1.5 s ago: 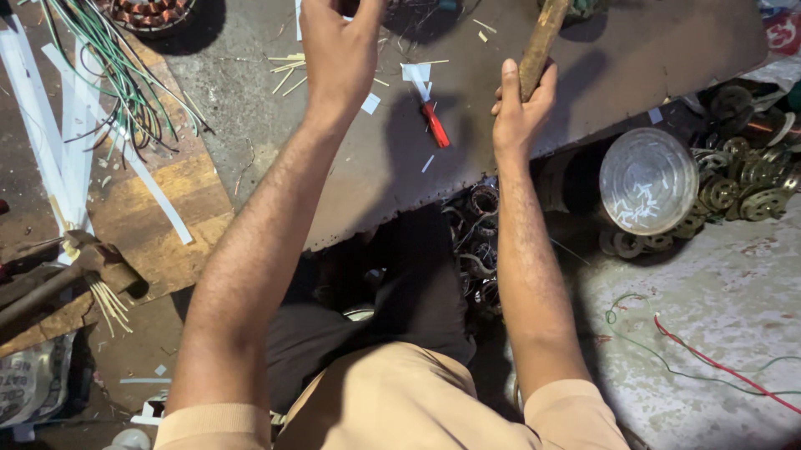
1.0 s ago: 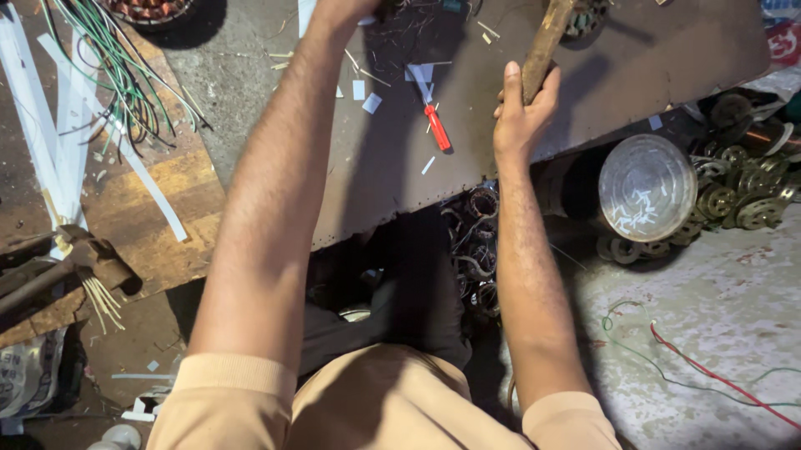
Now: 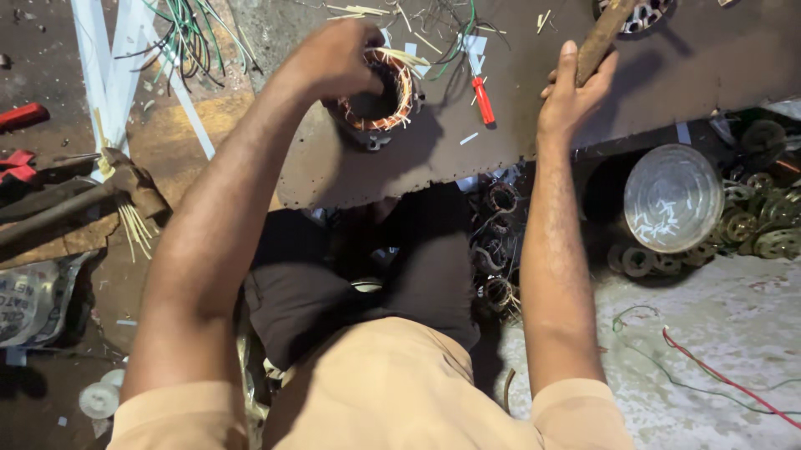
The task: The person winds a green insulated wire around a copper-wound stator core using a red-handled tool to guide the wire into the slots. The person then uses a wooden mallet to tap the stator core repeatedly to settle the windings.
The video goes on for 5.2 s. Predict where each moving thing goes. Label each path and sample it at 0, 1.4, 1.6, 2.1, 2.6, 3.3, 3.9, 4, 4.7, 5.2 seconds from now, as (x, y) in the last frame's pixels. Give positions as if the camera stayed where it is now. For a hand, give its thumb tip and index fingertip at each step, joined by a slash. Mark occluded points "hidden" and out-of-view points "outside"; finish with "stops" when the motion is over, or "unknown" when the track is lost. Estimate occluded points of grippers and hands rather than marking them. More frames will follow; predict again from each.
copper-wound stator with lead wires: (373, 95) (356, 116) (360, 112) (360, 115) (360, 118) (348, 122) (332, 128) (332, 121) (326, 118) (328, 128)
wooden mallet stick: (598, 40) (431, 205) (618, 396) (406, 199) (590, 253) (461, 196) (434, 195) (515, 193) (368, 204) (552, 306)
left hand: (374, 81)/(375, 30) (354, 40)/(356, 48) (349, 36)/(352, 58) (364, 43)/(362, 42) (360, 51)/(359, 59) (363, 89)/(360, 57) (342, 45)/(331, 46) (334, 36)/(328, 45) (300, 34)/(308, 68) (309, 41)/(312, 61)
right hand: (570, 44)/(585, 42) (437, 256)/(450, 234) (436, 253)/(457, 222) (426, 253)/(438, 223) (455, 286)/(458, 248) (456, 250)/(466, 226) (444, 257)/(450, 233) (478, 283)/(485, 249) (405, 261)/(403, 240) (423, 284)/(435, 242)

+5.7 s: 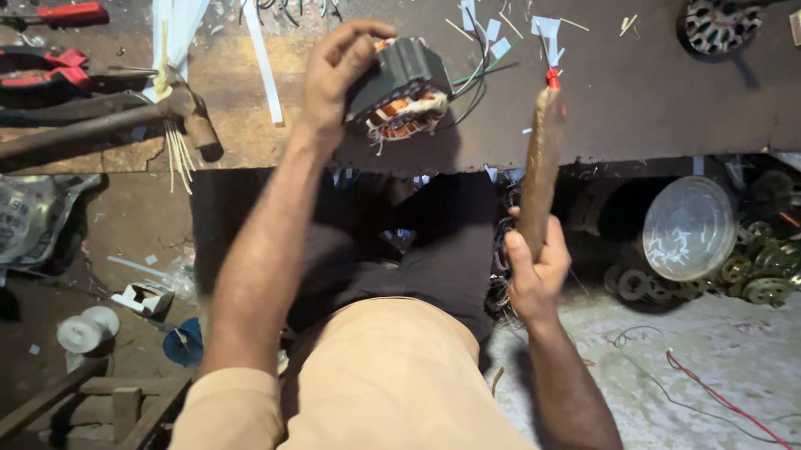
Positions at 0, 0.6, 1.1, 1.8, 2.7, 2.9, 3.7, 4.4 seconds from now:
copper-wound stator with lead wires: (400, 87) (402, 110) (421, 96) (420, 87) (460, 117) (447, 112) (453, 99) (449, 99)
wooden mallet stick: (539, 175) (434, 230) (451, 185) (430, 186) (576, 209) (607, 203) (469, 197) (491, 186)
left hand: (370, 45)/(396, 36) (414, 36)/(401, 28) (452, 1)/outside outside/(436, 9) (468, 115)/(467, 62) (482, 56)/(464, 48) (494, 11)/outside (499, 11)/(478, 11)
right hand: (511, 232)/(517, 213) (454, 270)/(453, 252) (467, 235)/(481, 218) (447, 240)/(453, 226) (530, 257)/(529, 242) (556, 277)/(557, 248) (494, 254)/(498, 240) (497, 234)/(516, 223)

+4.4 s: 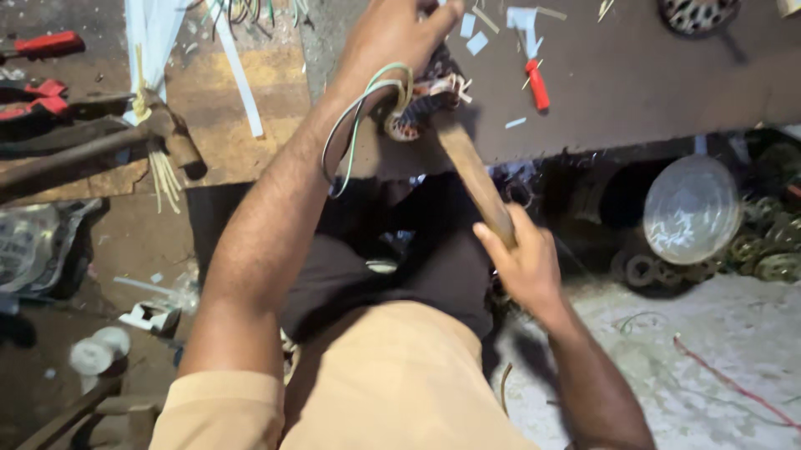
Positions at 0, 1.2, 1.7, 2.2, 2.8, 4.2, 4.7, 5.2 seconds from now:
copper-wound stator with lead wires: (422, 95) (413, 80) (439, 70) (441, 66) (445, 62) hidden hidden (419, 87)
wooden mallet stick: (473, 177) (549, 182) (498, 185) (582, 199) (483, 154) (529, 137) (518, 143) (549, 152)
left hand: (459, 3)/(441, 5) (434, 77)/(411, 10) (488, 48)/(454, 20) outside outside/(450, 6) unknown
right hand: (483, 225)/(501, 212) (519, 235)/(520, 220) (495, 244)/(503, 222) (508, 261)/(525, 230) (492, 207)/(510, 188) (489, 200)/(491, 178) (481, 207)/(481, 188) (506, 220)/(507, 194)

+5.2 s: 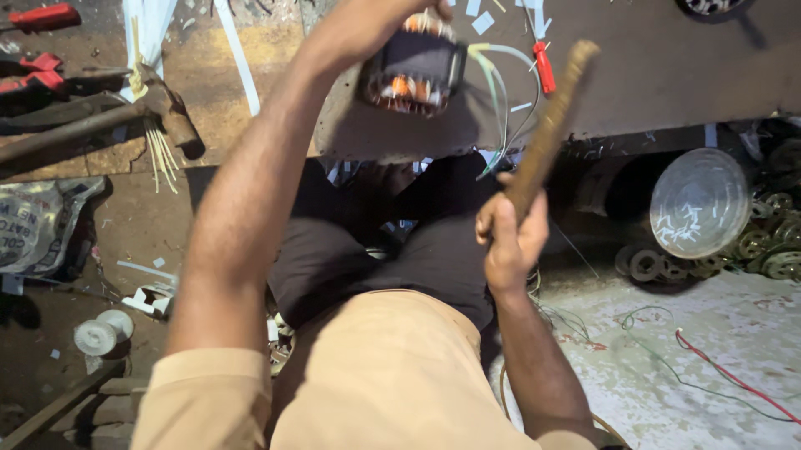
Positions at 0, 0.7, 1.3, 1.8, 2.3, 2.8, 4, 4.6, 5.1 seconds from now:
copper-wound stator with lead wires: (416, 67) (428, 65) (442, 69) (432, 78) (442, 112) (430, 85) (437, 97) (464, 101) (434, 93)
wooden mallet stick: (548, 131) (657, 408) (514, 178) (559, 182) (483, 193) (654, 329) (562, 220) (554, 165) (485, 183)
left hand: outside/(439, 12) outside/(424, 6) outside (461, 19)/(453, 8) (443, 18)/(453, 29) outside (486, 8)/(457, 19) (480, 51)/(463, 36) outside
right hand: (504, 201)/(505, 176) (566, 308)/(567, 307) (485, 249)/(483, 227) (525, 239)/(535, 224) (478, 217)/(480, 208) (609, 335)/(610, 276) (499, 238)/(519, 218) (536, 229)/(535, 215) (493, 251)/(505, 230)

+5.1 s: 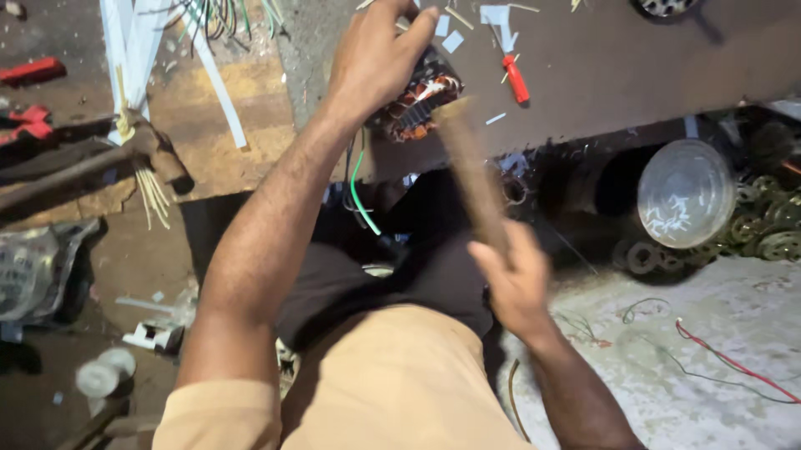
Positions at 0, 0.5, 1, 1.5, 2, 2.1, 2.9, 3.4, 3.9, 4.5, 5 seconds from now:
copper-wound stator with lead wires: (417, 98) (417, 93) (419, 89) (417, 86) (412, 83) (415, 84) (411, 77) (399, 84) (380, 115) (395, 128) (402, 124)
wooden mallet stick: (473, 181) (626, 242) (462, 174) (518, 163) (480, 151) (490, 150) (518, 131) (593, 23) (542, 113) stops
small red-handled screwdriver: (514, 77) (514, 77) (514, 77) (514, 77) (514, 77) (514, 77) (514, 77) (514, 77) (532, 66) (443, 232) (434, 219)
left hand: (433, 3)/(417, 4) (429, 10)/(415, 15) (437, 10)/(417, 6) (431, 3)/(410, 4) outside outside outside/(406, 11) (381, 17)/(394, 25) (362, 84)/(361, 61) (424, 138)/(405, 71) (433, 143)/(404, 92)
right hand: (487, 248)/(497, 226) (498, 270)/(500, 245) (480, 228)/(496, 207) (493, 227)/(505, 212) (477, 209)/(498, 185) (482, 206)/(503, 183) (496, 182)/(524, 160) (552, 62)/(581, 42) (529, 79)/(528, 74) (436, 219)/(439, 205) (423, 199)/(418, 179)

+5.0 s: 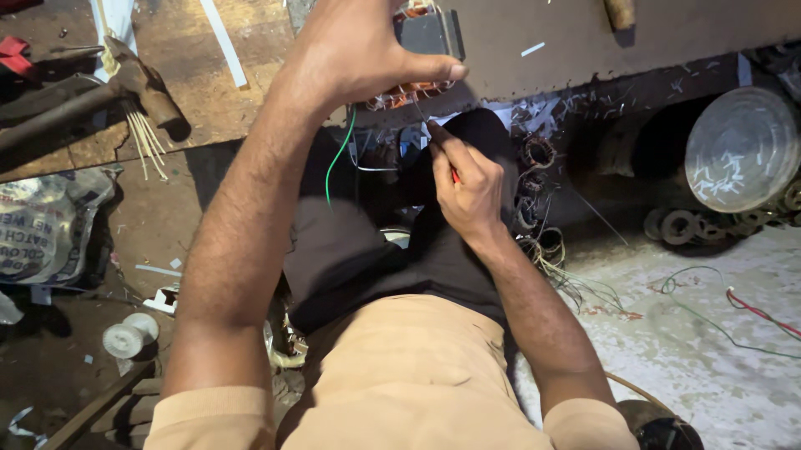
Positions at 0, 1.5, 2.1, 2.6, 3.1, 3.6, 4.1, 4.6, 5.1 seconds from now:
small red-handled screwdriver: (451, 170) hidden hidden hidden (433, 151) (429, 142) (430, 147) (431, 151) (434, 140)
left hand: (451, 74)/(416, 13) (459, 37)/(420, 51) (461, 35)/(401, 24) (450, 34)/outside outside outside outside outside outside
right hand: (438, 147)/(432, 123) (423, 126)/(429, 124) (377, 145)/(395, 133) (381, 197)/(428, 204) (408, 205)/(443, 213) (460, 158)/(457, 197) (393, 126)/(417, 166) (408, 186)/(438, 211) (433, 175)/(453, 199)

